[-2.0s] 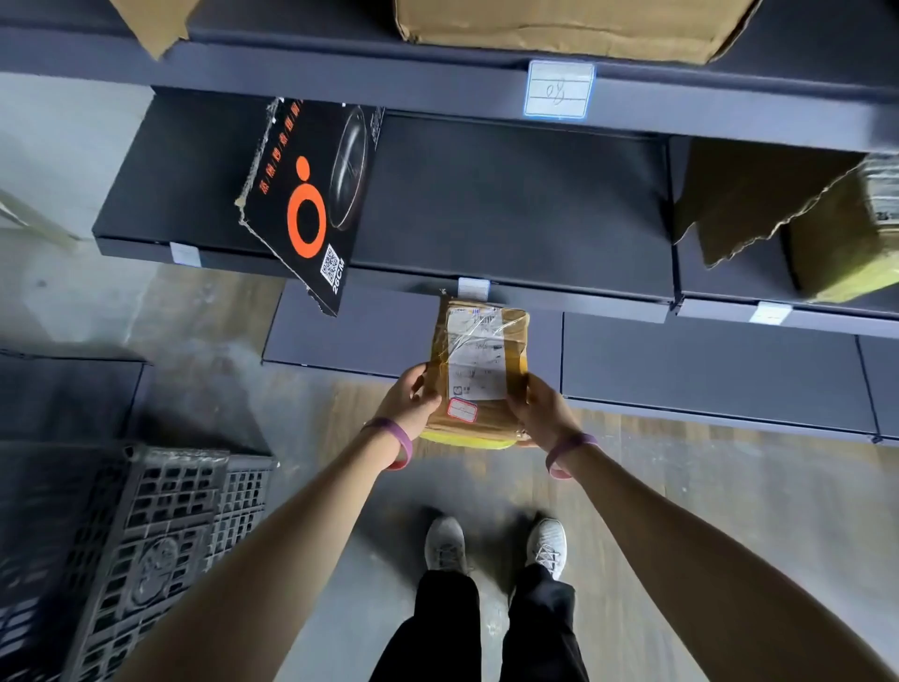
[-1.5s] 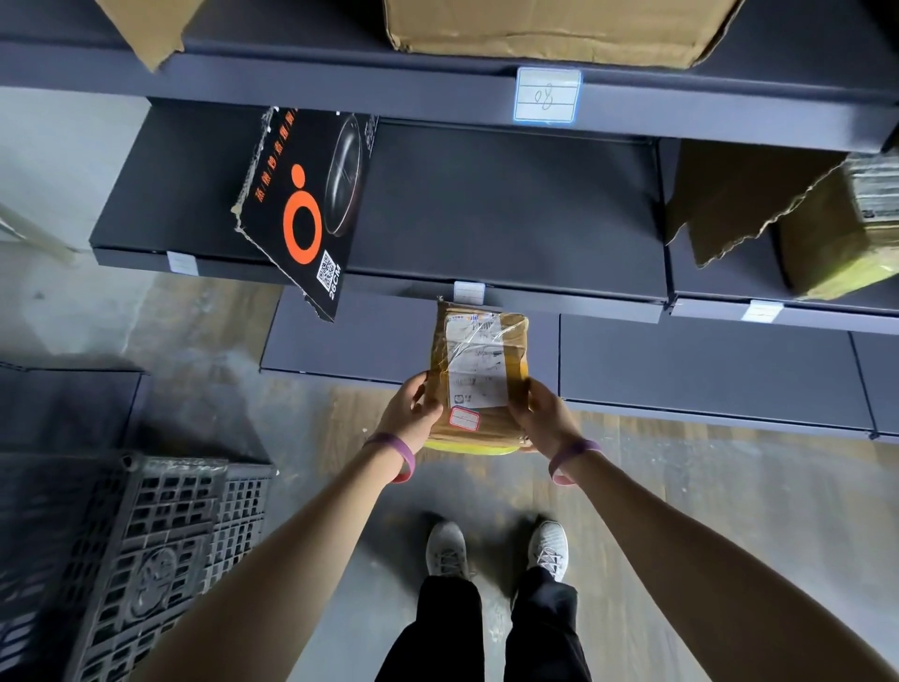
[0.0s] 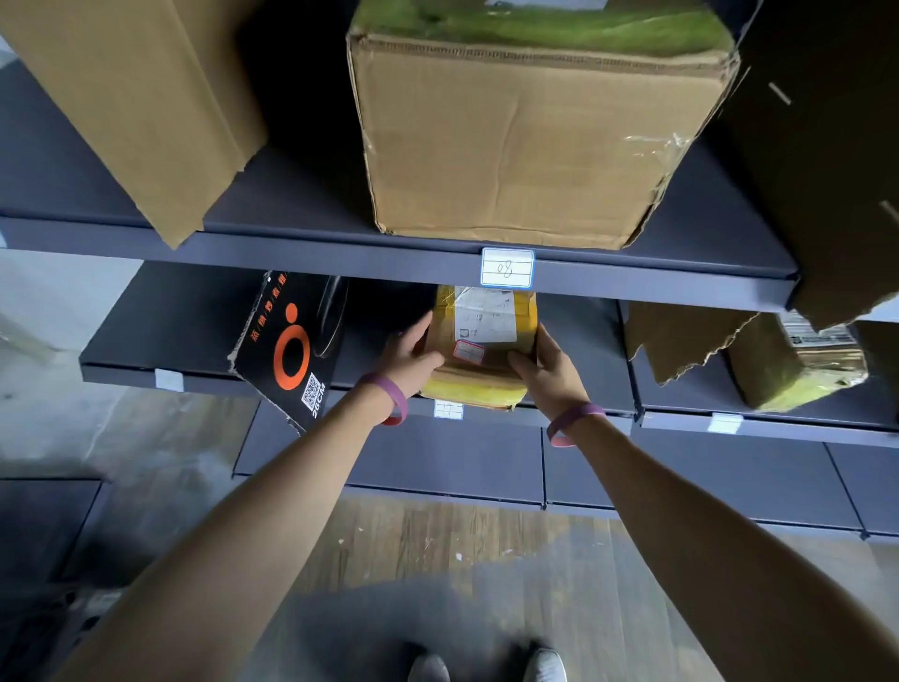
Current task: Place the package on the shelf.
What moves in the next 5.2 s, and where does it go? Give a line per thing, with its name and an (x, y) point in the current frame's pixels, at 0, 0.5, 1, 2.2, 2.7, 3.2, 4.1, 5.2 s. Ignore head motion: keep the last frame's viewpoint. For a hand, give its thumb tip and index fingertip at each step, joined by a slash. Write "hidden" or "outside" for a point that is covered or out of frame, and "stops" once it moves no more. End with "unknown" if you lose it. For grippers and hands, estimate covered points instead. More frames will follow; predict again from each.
left hand: (437, 354)/(435, 308) (427, 374)/(433, 344) (430, 393)/(442, 342) outside outside unknown
right hand: (511, 355)/(508, 333) (513, 382)/(516, 341) (532, 397)/(511, 339) outside unknown

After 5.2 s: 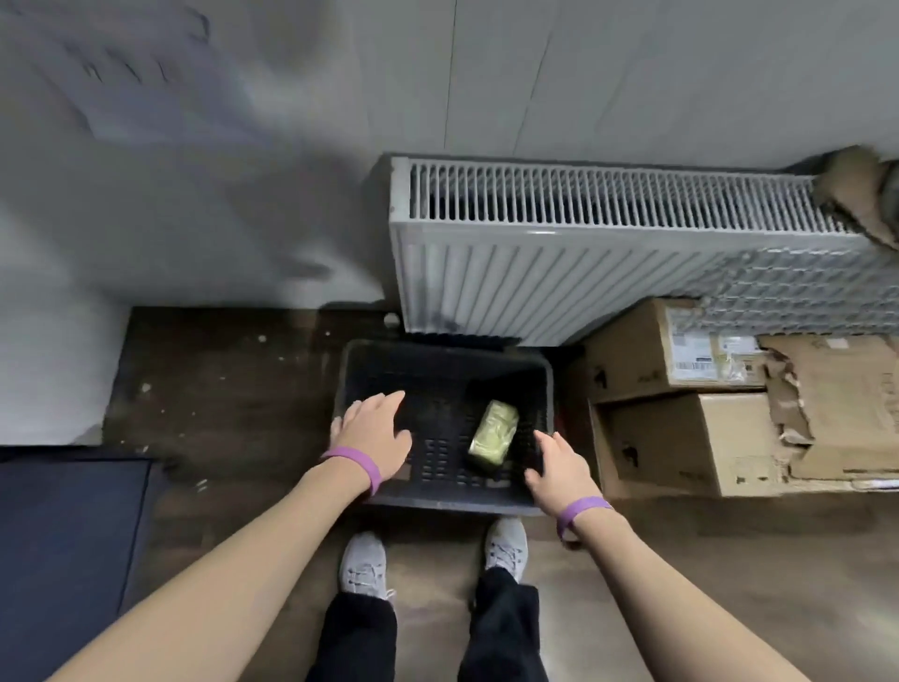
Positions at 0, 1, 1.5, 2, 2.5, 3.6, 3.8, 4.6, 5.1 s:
flat tape-wrapped parcel with red sticker: (493, 435) (481, 429) (479, 406) (504, 436) (470, 299) (524, 46) (514, 74) hidden hidden
left hand: (405, 425)/(400, 386) (415, 457)/(415, 436) (439, 404)/(425, 367) (454, 315)/(411, 246) (360, 173)/(320, 216) (377, 125)/outside (381, 136)/outside unknown
right hand: (532, 468)/(537, 431) (468, 444)/(491, 416) (517, 412)/(510, 358) (642, 409)/(544, 343) (602, 247)/(590, 158) (584, 139)/outside (578, 161)/outside unknown

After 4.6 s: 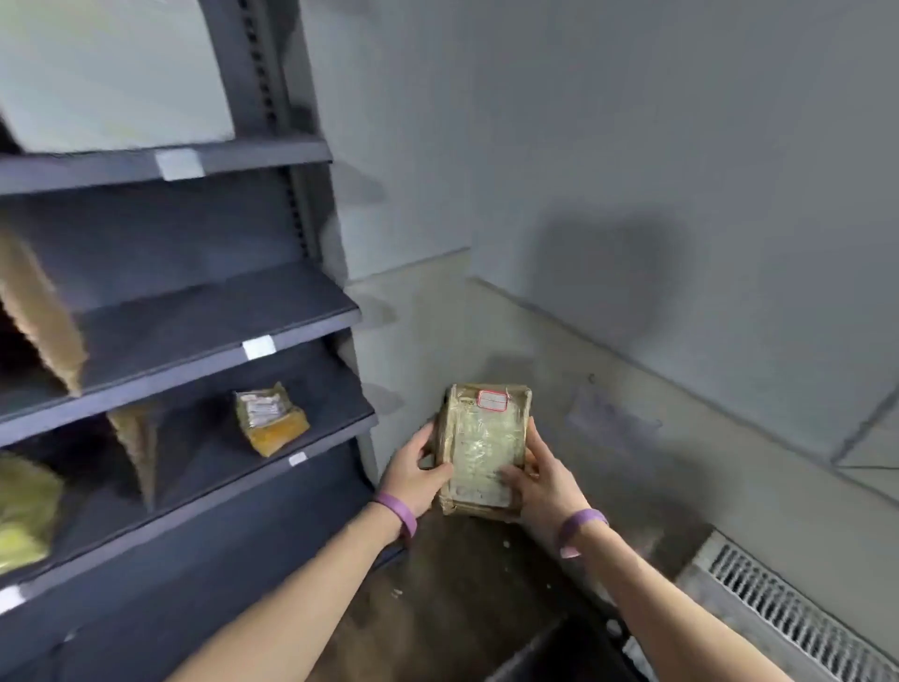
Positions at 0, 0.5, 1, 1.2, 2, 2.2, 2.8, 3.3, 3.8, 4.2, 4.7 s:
flat tape-wrapped parcel with red sticker: (485, 450) (147, 604) hidden hidden hidden hidden hidden hidden hidden hidden hidden
left hand: (453, 462)/(438, 415) (108, 638)/(69, 585) unknown
right hand: (499, 469)/(511, 412) (195, 579)/(181, 523) outside unknown

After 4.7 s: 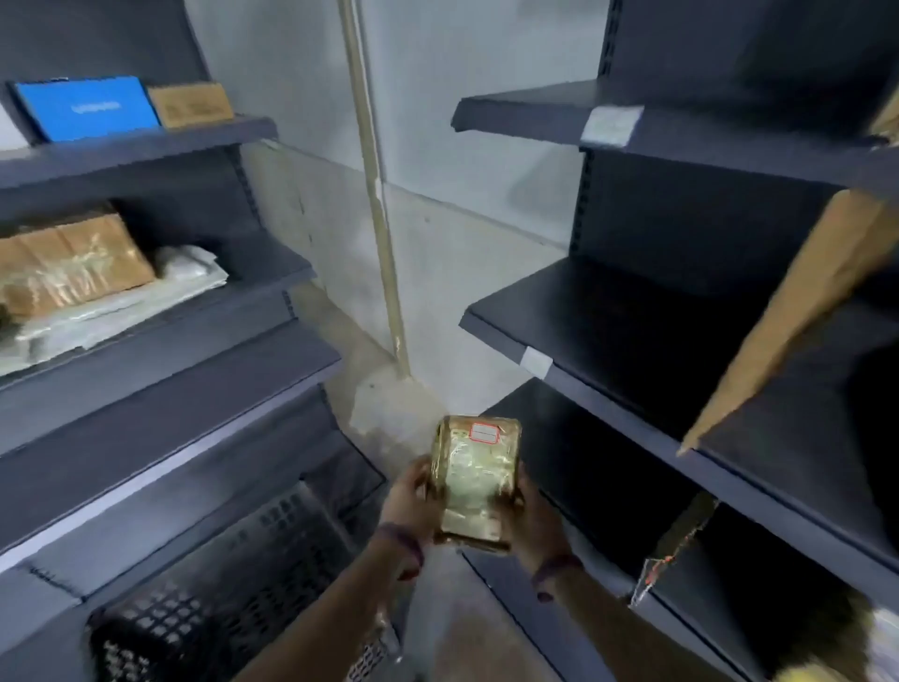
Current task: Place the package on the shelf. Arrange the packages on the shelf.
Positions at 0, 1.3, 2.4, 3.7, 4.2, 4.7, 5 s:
flat tape-wrapped parcel with red sticker: (475, 481) (556, 440) (559, 440) (561, 458) stops
left hand: (448, 498)/(443, 470) (531, 447)/(539, 416) (518, 455)/(540, 427) (457, 527)/(497, 421) (492, 500)/(555, 357) outside unknown
right hand: (484, 494)/(492, 464) (563, 463)/(587, 444) (543, 501)/(566, 467) (568, 615)/(668, 514) outside unknown

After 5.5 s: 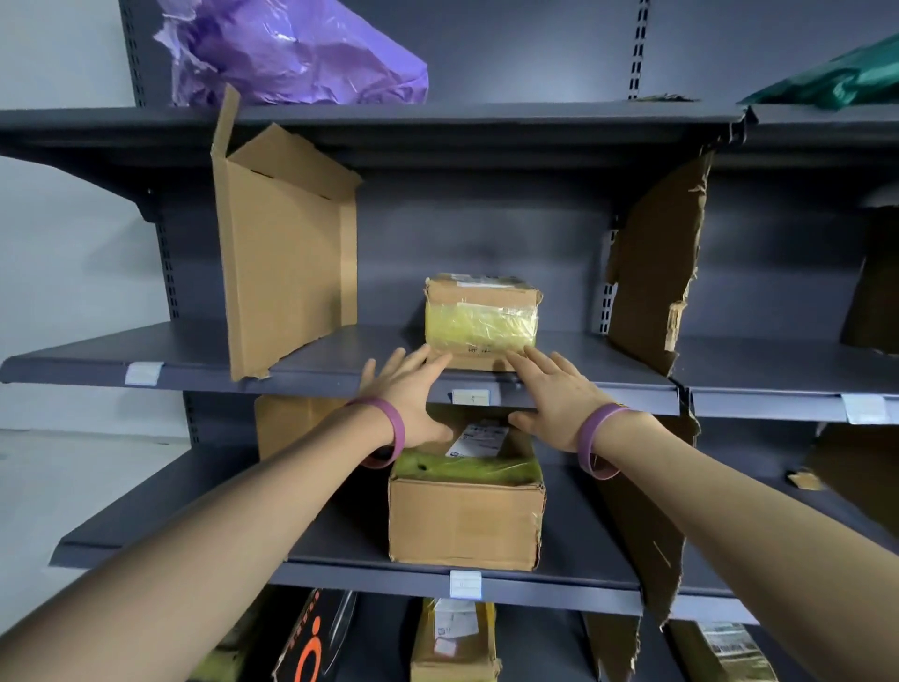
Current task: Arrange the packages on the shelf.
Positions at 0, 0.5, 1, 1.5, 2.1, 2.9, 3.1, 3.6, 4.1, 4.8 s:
left hand: (453, 428)/(450, 348) (453, 431)/(442, 343) (460, 430)/(440, 340) (564, 443)/(549, 354) outside outside outside outside outside outside
right hand: (507, 415)/(504, 350) (487, 414)/(484, 349) (491, 419)/(492, 351) (616, 456)/(621, 378) outside outside outside outside outside outside

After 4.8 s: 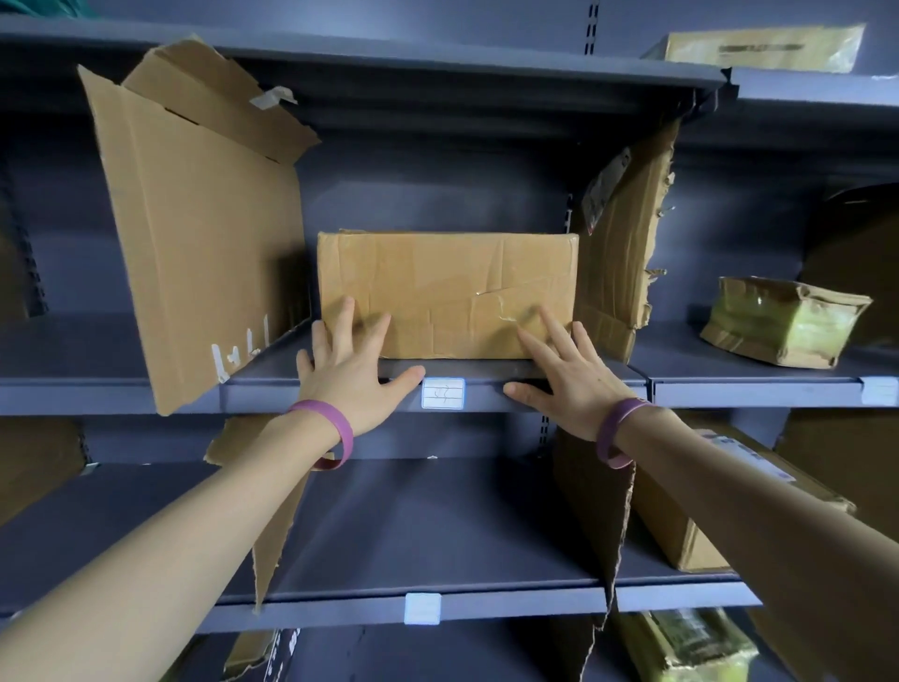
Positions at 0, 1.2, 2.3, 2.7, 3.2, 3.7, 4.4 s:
large plain cardboard box: (448, 295) (603, 302) (603, 302) (603, 302) (603, 302) hidden hidden
small crumpled yellow-taped box: (784, 322) (784, 322) (766, 313) (756, 313) stops
left hand: (421, 365)/(389, 311) outside/(857, 336) (835, 365)/(790, 324) outside/(895, 364) outside outside outside
right hand: (507, 383)/(516, 325) outside/(889, 344) (835, 395)/(818, 326) outside outside outside outside

